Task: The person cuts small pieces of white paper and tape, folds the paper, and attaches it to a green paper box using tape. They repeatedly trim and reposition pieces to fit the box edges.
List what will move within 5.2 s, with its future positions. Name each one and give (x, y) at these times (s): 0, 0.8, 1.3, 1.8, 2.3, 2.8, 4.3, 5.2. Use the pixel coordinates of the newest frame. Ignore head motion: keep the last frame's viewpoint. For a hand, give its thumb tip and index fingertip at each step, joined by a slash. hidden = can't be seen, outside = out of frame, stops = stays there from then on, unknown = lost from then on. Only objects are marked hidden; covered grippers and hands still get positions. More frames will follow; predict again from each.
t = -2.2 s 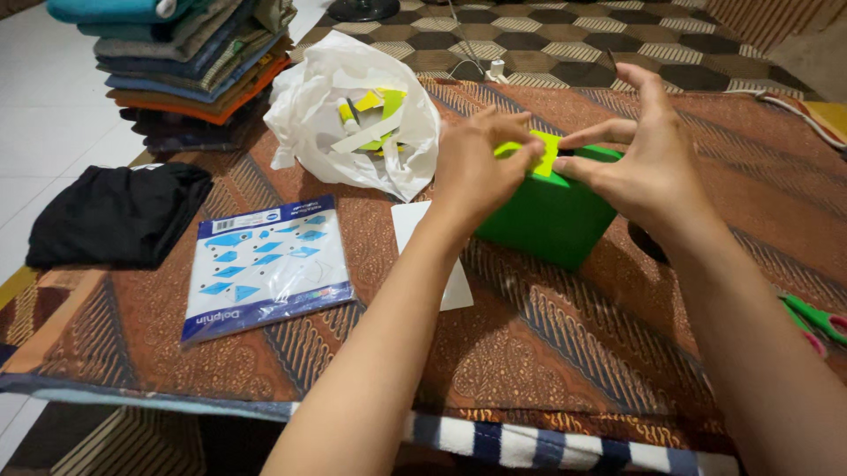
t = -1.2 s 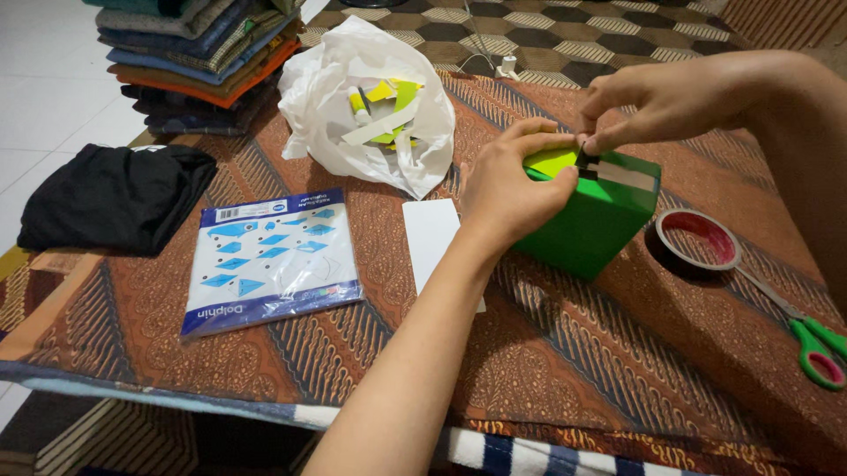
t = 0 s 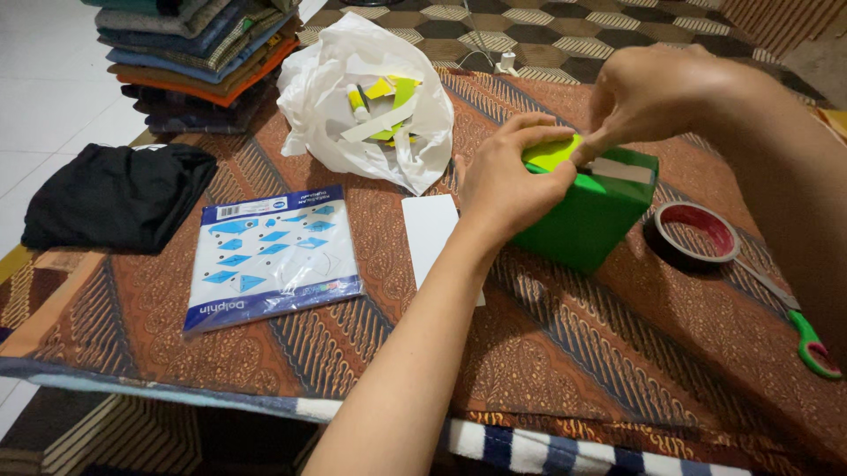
green paper box with yellow-green flap: (585, 206) (587, 208) (576, 199) (560, 213) (576, 204) (593, 212) stops
left hand: (572, 164)/(568, 132) (564, 154)/(529, 86) (509, 312)/(464, 246) (526, 301)/(478, 226) (522, 309)/(483, 233) (550, 173)/(546, 107) (576, 143)/(568, 143) (579, 145)/(570, 147)
right hand: (594, 165)/(613, 130) (642, 125)/(625, 128) (613, 215)/(639, 172) (544, 215)/(568, 121) (589, 186)/(576, 123) (592, 218)/(581, 136) (606, 219)/(595, 155) (604, 209)/(596, 159)

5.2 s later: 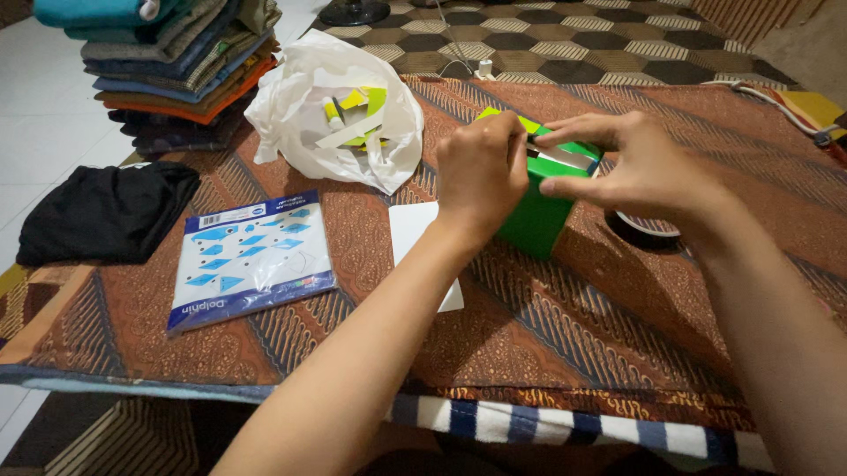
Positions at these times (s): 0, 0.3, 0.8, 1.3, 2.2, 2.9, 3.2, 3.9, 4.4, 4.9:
left hand: (524, 133)/(517, 136) (525, 135)/(518, 138) (509, 122)/(504, 117) (522, 188)/(518, 106) (515, 188)/(479, 134) (503, 191)/(502, 114) (497, 185)/(505, 135) (538, 222)/(521, 107) (536, 231)/(534, 126) (515, 206)/(514, 144)
right hand: (552, 191)/(542, 145) (540, 146)/(537, 118) (533, 141)/(534, 139) (535, 148)/(535, 140) (535, 150)/(533, 147) (539, 148)/(533, 144) (540, 149)/(531, 141) (561, 160)/(536, 148) (592, 147)/(581, 132) (568, 149)/(561, 121)

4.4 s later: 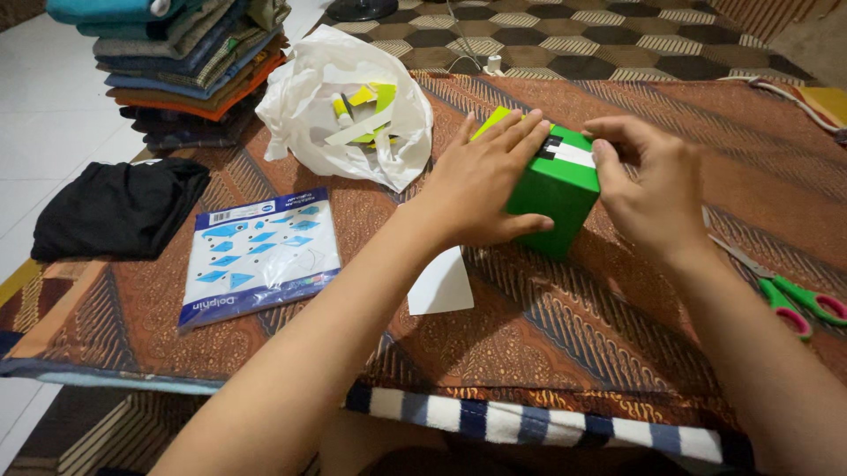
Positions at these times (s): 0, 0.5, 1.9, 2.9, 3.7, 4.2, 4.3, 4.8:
green paper box with yellow-green flap: (549, 190) (542, 185) (486, 141) stops
white paper strip: (441, 275) (441, 275) (484, 289) (555, 251) (563, 294) stops
roll of white tape: hidden hidden (598, 181) (574, 163) (563, 224) (572, 273) (569, 268) (501, 219)
left hand: (543, 228)/(542, 122) (522, 203)/(522, 140) (527, 325)/(493, 269) (555, 284)/(568, 246) (553, 220)/(569, 215) (561, 242)/(563, 257) (541, 229)/(553, 246) (442, 201)/(467, 234)
right hand: (600, 144)/(589, 129) (576, 145)/(570, 117) (549, 252)/(551, 242) (570, 188)/(580, 170) (564, 287)/(578, 259) (594, 271)/(593, 237) (602, 266)/(602, 228) (546, 258)/(551, 234)

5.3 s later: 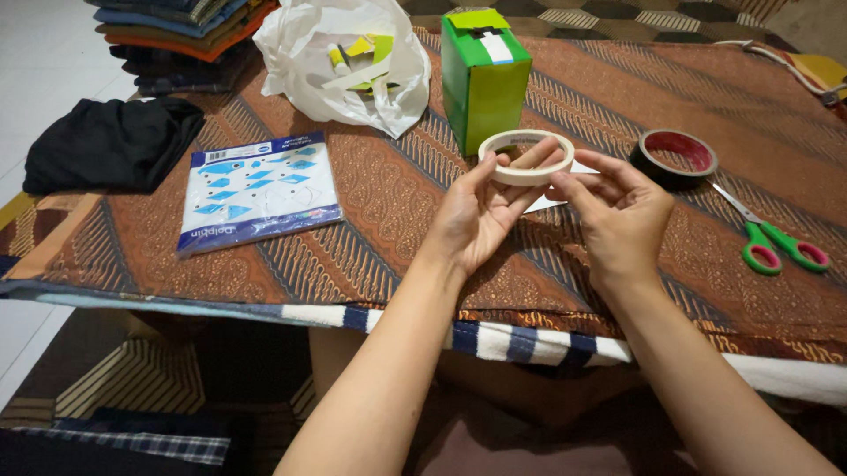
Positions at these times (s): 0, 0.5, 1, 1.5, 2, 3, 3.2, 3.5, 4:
roll of white tape: (525, 156) (524, 154) (524, 154) (528, 154) (563, 177) (534, 172) (536, 172) (536, 174) (561, 176)
left hand: (490, 147)/(518, 148) (487, 152)/(509, 155) (489, 154)/(525, 139) (496, 158)/(521, 149) (562, 198)/(565, 175) (560, 197)/(562, 180) (560, 193)/(563, 166) (565, 191)/(564, 169) (574, 176)/(585, 166)
right hand: (559, 175)/(570, 152) (554, 172)/(570, 155) (547, 181)/(568, 160) (558, 177)/(590, 160) (569, 173)/(592, 141) (557, 178)/(586, 162) (561, 180)/(577, 142) (583, 170)/(578, 162) (620, 167)/(618, 166)

